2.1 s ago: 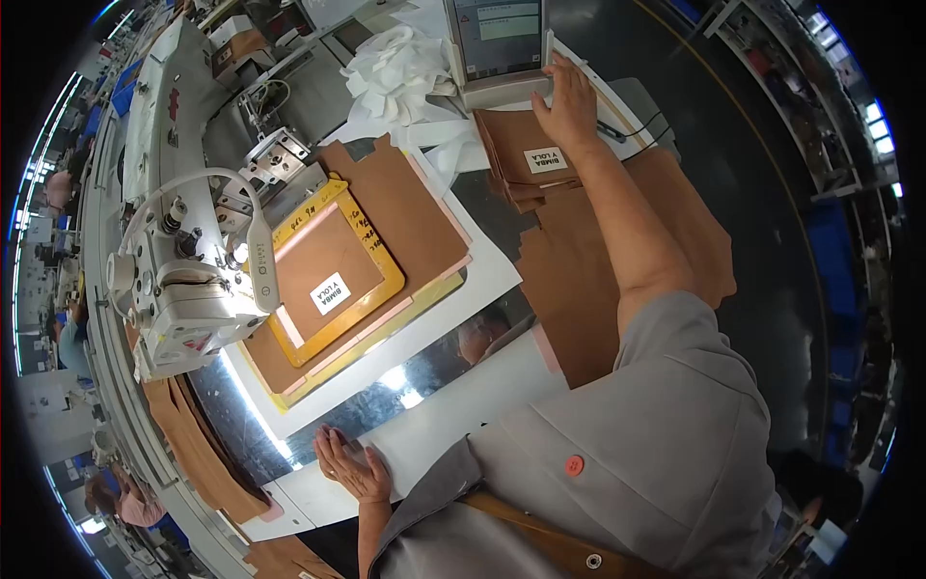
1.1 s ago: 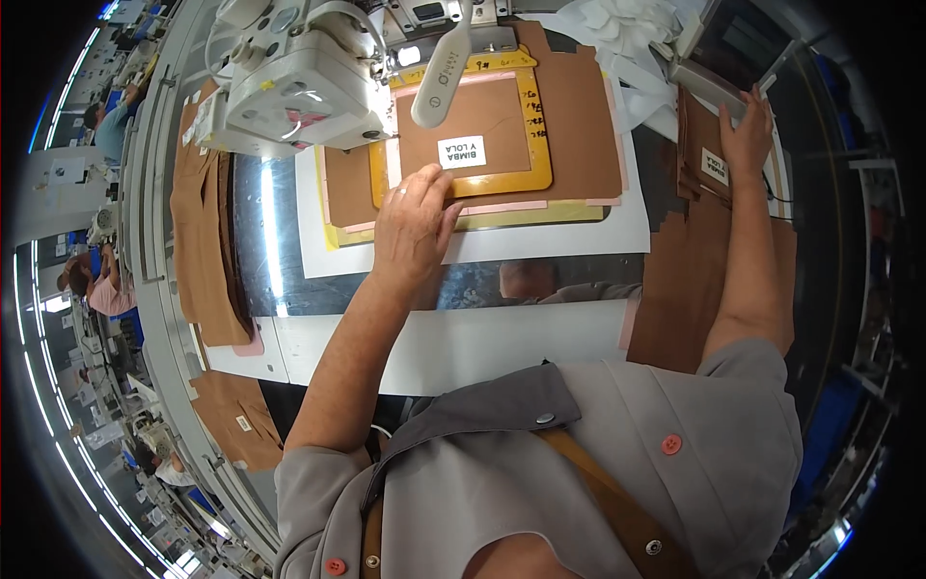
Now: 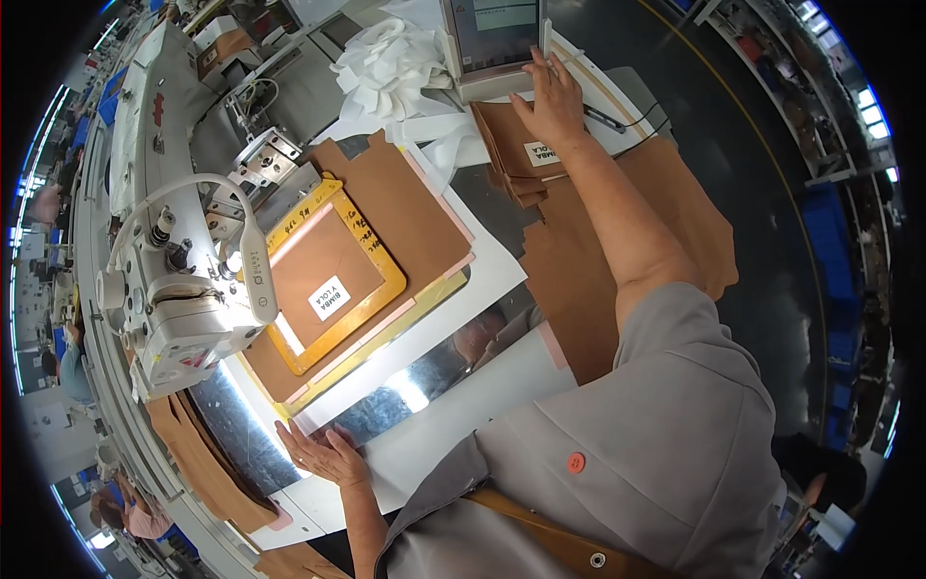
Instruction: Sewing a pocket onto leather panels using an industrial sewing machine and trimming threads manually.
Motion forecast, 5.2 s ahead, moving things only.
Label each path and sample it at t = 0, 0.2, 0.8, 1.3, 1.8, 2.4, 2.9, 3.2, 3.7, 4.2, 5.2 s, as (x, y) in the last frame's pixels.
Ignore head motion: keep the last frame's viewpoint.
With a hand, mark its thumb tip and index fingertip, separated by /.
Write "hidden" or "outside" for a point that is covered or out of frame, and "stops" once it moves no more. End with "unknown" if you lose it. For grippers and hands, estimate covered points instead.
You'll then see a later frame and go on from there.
left hand: (328, 431)/(289, 420) (326, 431)/(291, 420) (325, 431)/(292, 418) (326, 431)/(292, 417) (327, 431)/(293, 417) (330, 432)/(296, 420) (337, 429)/(298, 413) (336, 428)/(297, 412) (337, 428)/(299, 413) (294, 323)/(270, 325) (245, 418)/(232, 422)

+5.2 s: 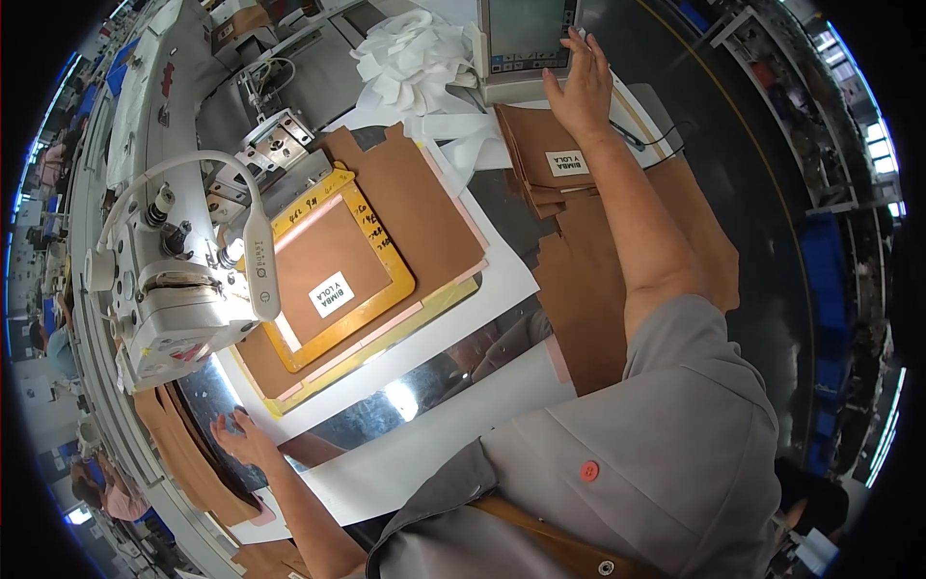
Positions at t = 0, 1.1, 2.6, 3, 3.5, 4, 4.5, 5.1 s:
left hand: (234, 415)/(219, 418) (279, 467)/(261, 470) unknown

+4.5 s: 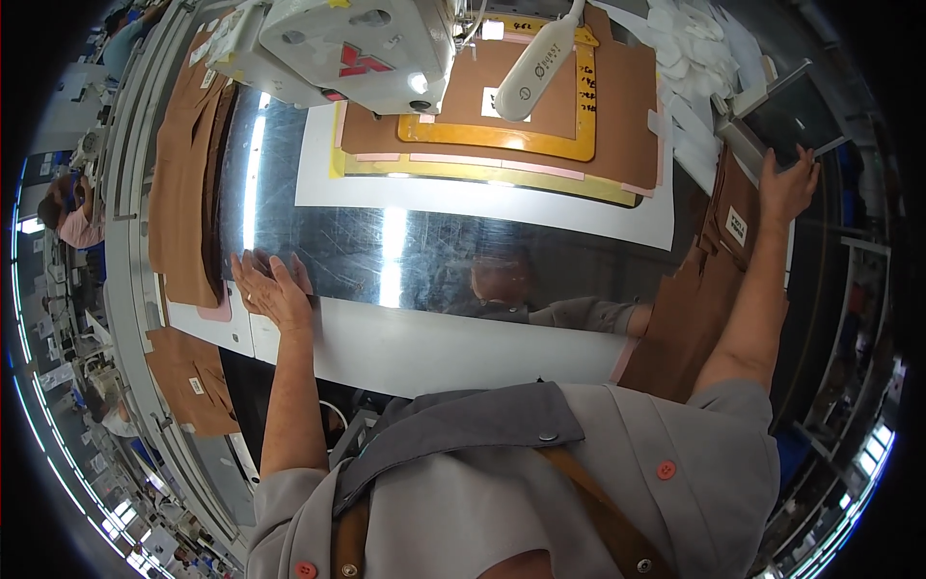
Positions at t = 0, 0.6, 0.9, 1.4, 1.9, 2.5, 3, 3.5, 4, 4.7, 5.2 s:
left hand: (275, 260)/(245, 253) (260, 257)/(239, 247) (259, 262)/(232, 253) (271, 259)/(246, 251) (371, 218)/(355, 182) (502, 182)/(491, 117) (484, 182)/(470, 115) (468, 181)/(449, 126) (481, 169)/(449, 114) (477, 163)/(445, 118) (457, 170)/(444, 116)
right hand: (772, 148)/(798, 145) (764, 151)/(794, 147) (759, 144)/(786, 139) (773, 152)/(798, 149) (674, 124)/(676, 104) (488, 99)/(491, 58) (459, 103)/(473, 57) (451, 86)/(455, 49) (449, 92)/(456, 45) (453, 100)/(460, 52) (451, 99)/(461, 50)

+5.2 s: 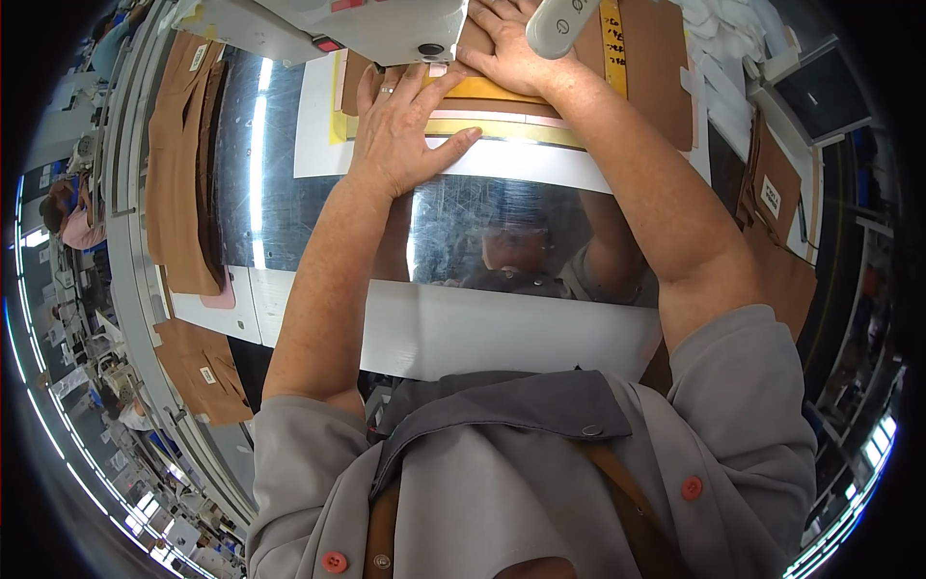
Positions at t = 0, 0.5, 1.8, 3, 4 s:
left hand: (477, 131)/(460, 73) (515, 151)/(482, 76) (518, 136)/(472, 77) (508, 130)/(472, 76) (506, 128)/(481, 71)

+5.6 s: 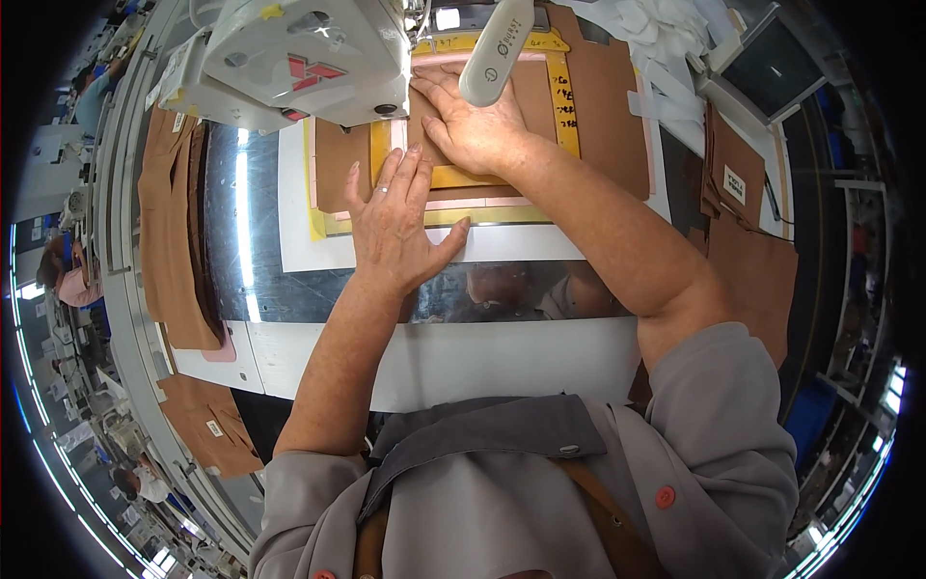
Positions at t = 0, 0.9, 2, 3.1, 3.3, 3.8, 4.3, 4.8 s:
yellow sewing template with brown leather panel and pocket: (475, 113) (475, 140) (477, 165) (479, 168) stops
left hand: (456, 219)/(425, 157) (458, 255)/(422, 190) (453, 264)/(430, 215) (474, 184)/(452, 130) (478, 188)/(457, 130) (480, 190)/(463, 129) (494, 183)/(491, 141) (529, 153)/(536, 132)
right hand: (428, 117)/(421, 82) (423, 153)/(417, 107) (426, 177)/(420, 127) (525, 172)/(530, 128) (527, 173)/(536, 131) (531, 179)/(543, 133) (520, 184)/(529, 137) (569, 188)/(564, 160)

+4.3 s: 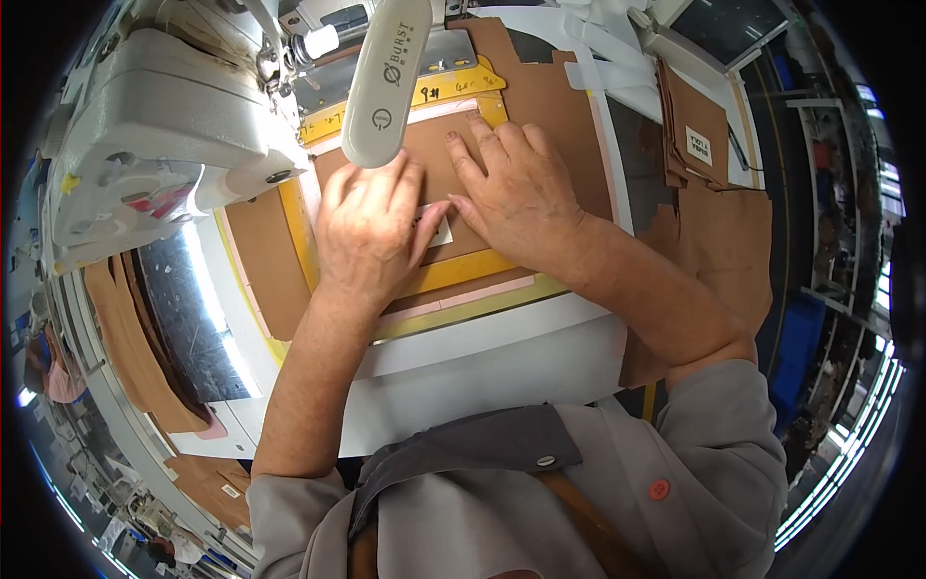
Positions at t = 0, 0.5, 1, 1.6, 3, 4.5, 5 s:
left hand: (430, 205)/(415, 159) (462, 160)/(465, 135) (472, 173)/(474, 129) (480, 197)/(480, 148) (479, 202)/(476, 147) (491, 217)/(480, 152) (400, 212)/(366, 163)
right hand: (458, 197)/(458, 143) (514, 192)/(503, 164) (499, 218)/(496, 195) (507, 169)/(492, 144) (484, 162)/(482, 121) (485, 155)/(478, 121) (427, 200)/(423, 150)

